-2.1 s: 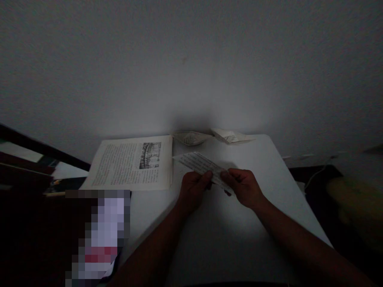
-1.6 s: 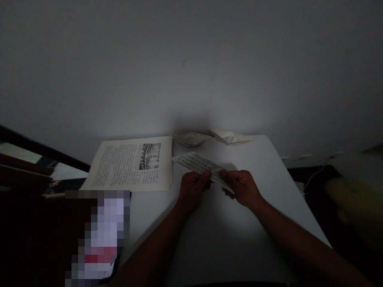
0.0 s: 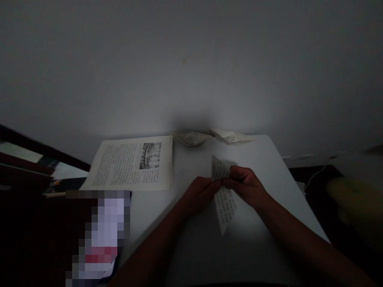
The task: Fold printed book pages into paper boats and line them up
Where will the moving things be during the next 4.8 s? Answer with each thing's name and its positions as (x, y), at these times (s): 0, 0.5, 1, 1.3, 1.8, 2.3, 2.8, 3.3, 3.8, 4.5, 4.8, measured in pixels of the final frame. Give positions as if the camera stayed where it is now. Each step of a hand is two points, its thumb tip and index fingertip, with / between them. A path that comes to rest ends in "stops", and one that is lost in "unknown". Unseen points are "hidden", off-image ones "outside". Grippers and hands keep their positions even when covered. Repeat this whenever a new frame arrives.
printed paper boat: (224, 194) (223, 196) (220, 199) (222, 201) (218, 203) (217, 206) (212, 208) (222, 189) (211, 179) (220, 181) (222, 180)
left hand: (222, 183)/(210, 198) (222, 179)/(220, 197) (219, 176)/(220, 192) (219, 177)/(227, 191) (217, 175)/(218, 190) (220, 179)/(215, 191) (215, 176)/(209, 192) (212, 170)/(219, 185) (214, 175)/(209, 181) (215, 176)/(209, 178) (214, 175)/(206, 173)
right hand: (224, 182)/(231, 184) (224, 180)/(231, 186) (223, 179)/(225, 186) (222, 179)/(226, 185) (220, 181)/(224, 189) (219, 186)/(227, 195) (219, 192)/(231, 201) (229, 170)/(227, 174) (219, 179)/(219, 162) (221, 175)/(222, 179) (221, 178)/(221, 176)

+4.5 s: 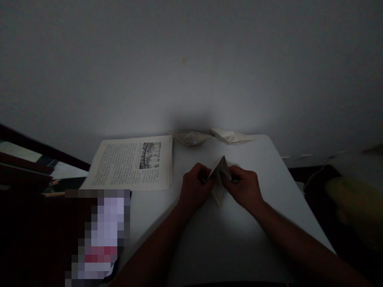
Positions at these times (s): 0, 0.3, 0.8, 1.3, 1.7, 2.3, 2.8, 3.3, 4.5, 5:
printed paper boat: (220, 180) (222, 180) (226, 178) (217, 176) (219, 179) (219, 168) (207, 157) (220, 153) (237, 148) (225, 152)
left hand: (215, 176)/(209, 178) (215, 174)/(207, 172) (210, 174)/(213, 165) (207, 168)/(207, 160) (213, 176)/(214, 163) (219, 179)/(211, 161) (202, 167)/(198, 153) (200, 165)/(199, 156) stops
right hand: (222, 175)/(222, 179) (221, 178)/(221, 176) (220, 178)/(219, 174) (220, 183)/(217, 172) (222, 182)/(216, 176) (222, 179)/(218, 172) (219, 184)/(220, 185) (241, 162)/(238, 160) (259, 155)/(258, 154) (251, 156)/(248, 155)

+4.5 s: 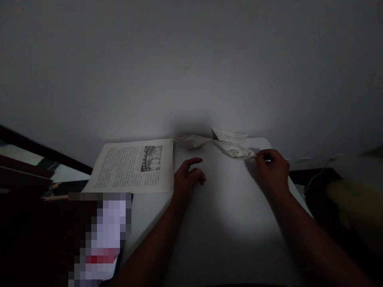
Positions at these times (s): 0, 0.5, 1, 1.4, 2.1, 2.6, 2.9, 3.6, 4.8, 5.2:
printed paper boat: (236, 151) (225, 156) (213, 155) (209, 152) (204, 153) (204, 153) (205, 153) (251, 139) (250, 144) (250, 144)
printed paper boat: (230, 136) (230, 136) (230, 136) (230, 136) (220, 135) (214, 139) stops
left hand: (200, 170)/(200, 161) (201, 170)/(201, 162) (213, 179)/(210, 168) (213, 178)/(210, 168) (211, 177)/(208, 167) (210, 176)/(208, 167) (211, 177)/(207, 167) (212, 176)/(208, 166) (209, 174)/(206, 178) (206, 178)/(205, 181)
right hand: (258, 158)/(256, 157) (251, 159)/(247, 158) (240, 159)/(238, 152) (233, 156)/(231, 151) (228, 147)/(226, 142) (226, 147)/(222, 143) (227, 154)/(223, 143) (270, 151)/(271, 149) (226, 174)/(225, 165) (227, 172)/(223, 167)

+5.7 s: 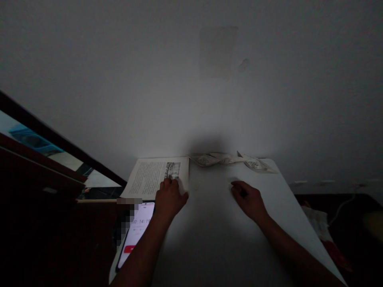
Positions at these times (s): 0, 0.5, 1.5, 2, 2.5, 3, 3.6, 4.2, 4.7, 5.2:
printed book page with illustration: (158, 177) (157, 177) (157, 174) (222, 202) (232, 194) (229, 199) (228, 202) (227, 202) (227, 201) (227, 205)
left hand: (186, 193)/(178, 187) (179, 191)/(178, 196) (175, 181)/(169, 189) (228, 213)/(231, 209) (208, 179)/(206, 178) (217, 183)/(212, 192) (215, 182)/(214, 190) (215, 183)/(215, 191) (214, 182)/(215, 192) (212, 182)/(212, 194)
right hand: (233, 189)/(231, 185) (233, 188)/(231, 185) (231, 191)/(230, 187) (242, 184)/(220, 188) (235, 181)/(234, 173) (232, 182)/(233, 173) (234, 181)/(236, 174) (232, 182)/(236, 175) (232, 184)/(237, 176) (231, 187)/(235, 176)

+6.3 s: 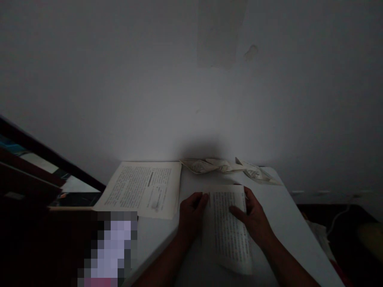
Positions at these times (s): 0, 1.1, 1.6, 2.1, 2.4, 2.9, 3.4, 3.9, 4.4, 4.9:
printed book page with illustration: (226, 228) (226, 228) (226, 228) (225, 228) (224, 228) (222, 224) (220, 226) (221, 225) (240, 259) outside
left hand: (208, 195)/(208, 205) (209, 196)/(210, 203) (208, 195)/(209, 203) (207, 195)/(208, 204) (207, 195)/(208, 203) (203, 192)/(205, 199) (200, 190)/(202, 196) (200, 192)/(200, 199) (206, 195)/(217, 205) (222, 227)/(224, 223)
right hand: (231, 205)/(235, 189) (231, 208)/(235, 188) (231, 208)/(235, 188) (229, 209)/(234, 189) (230, 209)/(234, 187) (233, 209)/(232, 187) (234, 206)/(232, 201) (235, 203)/(236, 205) (237, 216)/(238, 215) (232, 249)/(240, 229)

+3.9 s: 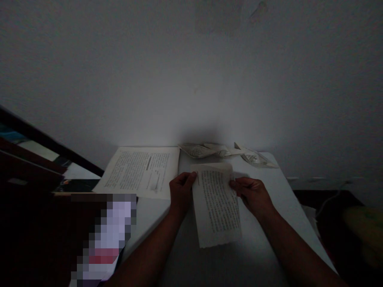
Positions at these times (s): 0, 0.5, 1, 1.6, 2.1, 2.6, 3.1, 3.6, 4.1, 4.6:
printed book page with illustration: (217, 204) (232, 233) (238, 256) (225, 232) (220, 199) (216, 208) stops
left hand: (196, 175)/(196, 182) (202, 176)/(212, 186) (217, 205)/(219, 202) (205, 182)/(213, 180) (199, 177)/(198, 168) (202, 187)/(202, 170) stops
right hand: (231, 185)/(231, 187) (232, 196)/(233, 196) (226, 224)/(234, 208) (227, 200)/(240, 195) (235, 186)/(247, 187) (231, 196)/(237, 194) (232, 201)/(231, 201) (233, 201)/(230, 189) (233, 202)/(230, 180) (232, 201)/(230, 191)

